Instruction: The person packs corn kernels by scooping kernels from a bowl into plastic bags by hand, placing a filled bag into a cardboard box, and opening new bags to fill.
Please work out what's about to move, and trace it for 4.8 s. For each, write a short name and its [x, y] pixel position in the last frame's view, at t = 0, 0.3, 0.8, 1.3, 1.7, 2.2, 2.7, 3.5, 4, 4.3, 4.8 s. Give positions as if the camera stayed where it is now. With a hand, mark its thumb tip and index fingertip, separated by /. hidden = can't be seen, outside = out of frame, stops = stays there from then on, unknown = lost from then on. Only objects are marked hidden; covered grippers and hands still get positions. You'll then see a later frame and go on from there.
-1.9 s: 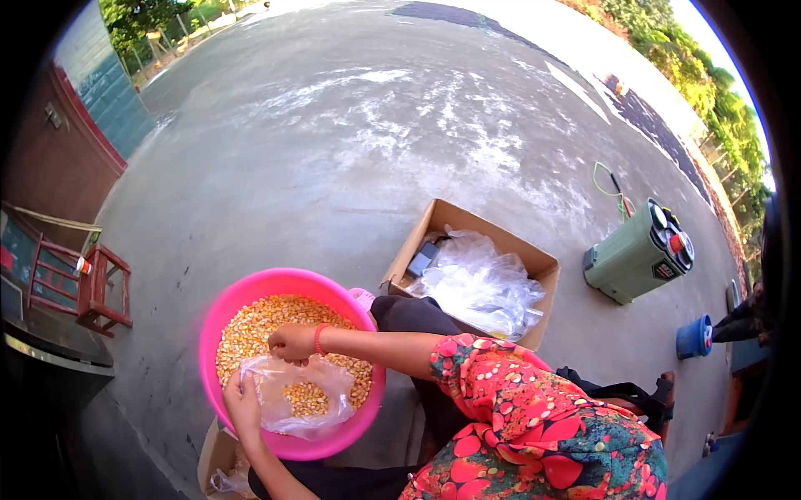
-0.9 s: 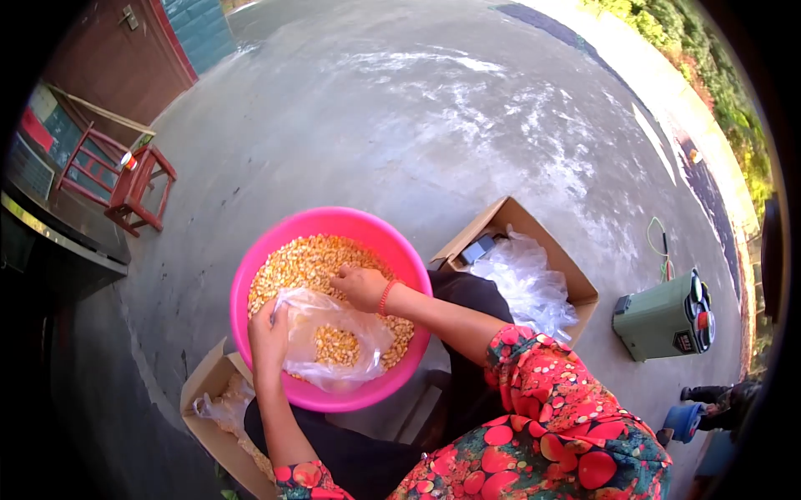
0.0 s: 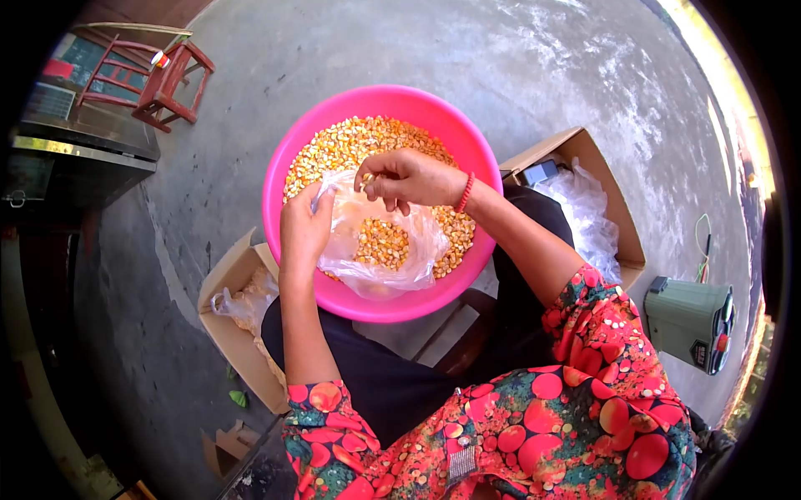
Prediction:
clear plastic bag with corn kernels: [379, 242] [380, 241] [376, 239] [377, 237] [379, 239] [375, 238] [377, 235] [380, 234] [379, 233] [378, 236] [366, 234]
left hand: [332, 191]/[328, 190] [333, 190]/[331, 190] [332, 188]/[328, 186] [335, 193]/[333, 191] [336, 191]/[332, 195] [336, 192]/[332, 189] [333, 194]/[328, 190] [339, 192]/[334, 193] [329, 185]/[327, 184] [332, 188]/[328, 192] [304, 175]/[308, 183]
right hand: [371, 192]/[364, 196] [380, 195]/[371, 198] [410, 219]/[408, 217] [404, 166]/[399, 166] [378, 205]/[370, 204] [412, 220]/[407, 215] [410, 176]/[406, 177] [412, 193]/[408, 192] [416, 196]/[413, 196] [389, 192]/[377, 193] [409, 222]/[400, 201]

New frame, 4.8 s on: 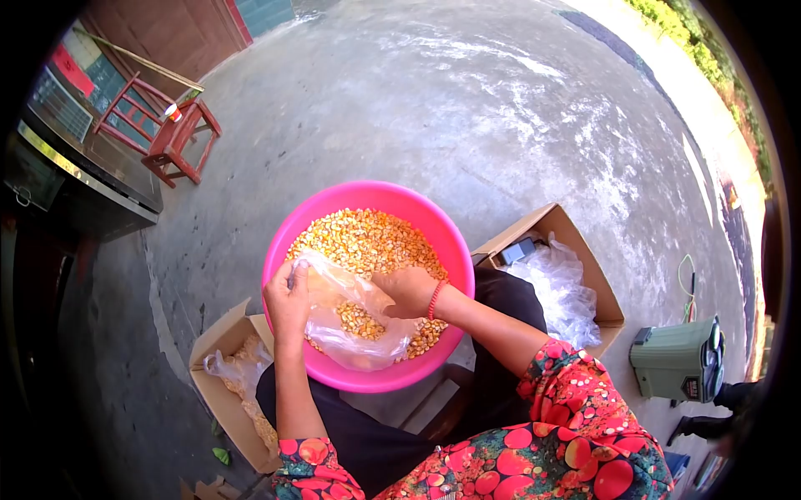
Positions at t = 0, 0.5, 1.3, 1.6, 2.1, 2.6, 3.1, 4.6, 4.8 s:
clear plastic bag with corn kernels: [353, 315] [331, 286] [341, 273] [356, 262] [361, 274] [366, 275] [358, 329] [376, 332] [380, 331]
left hand: [302, 261]/[305, 268] [244, 267]/[259, 266] [260, 274]/[263, 276] [338, 284]/[334, 273] [319, 265]/[322, 255] [323, 276]/[330, 267] [337, 311]/[336, 291] [343, 306]/[342, 298] [349, 311]/[346, 311]
right hand: [391, 306]/[384, 287] [384, 230]/[374, 229] [411, 212]/[396, 202] [376, 284]/[355, 276] [384, 275]/[373, 260] [400, 308]/[386, 302] [355, 314]/[351, 307] [371, 286]/[377, 286] [359, 268]/[359, 265]

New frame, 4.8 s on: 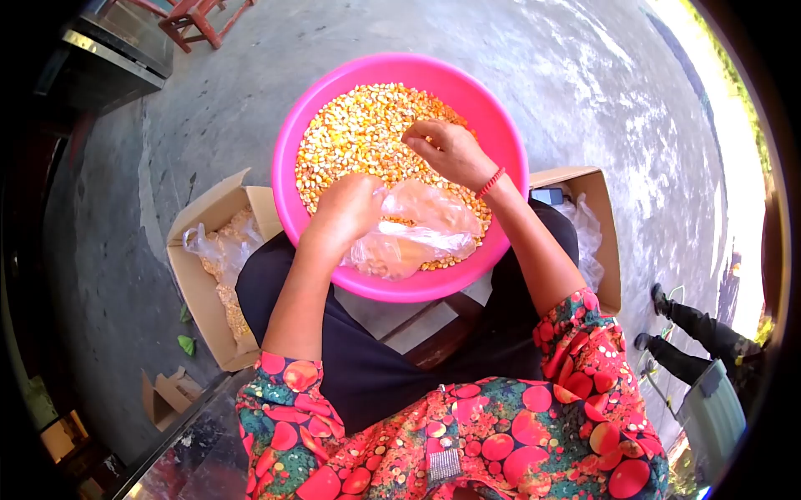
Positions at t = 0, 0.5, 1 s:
clear plastic bag with corn kernels: [409, 229] [404, 228] [400, 212]
left hand: [379, 195]/[373, 195] [383, 178]/[377, 181] [369, 159]/[363, 164]
right hand: [408, 146]/[406, 145] [377, 156]/[378, 141] [419, 110]/[406, 116]

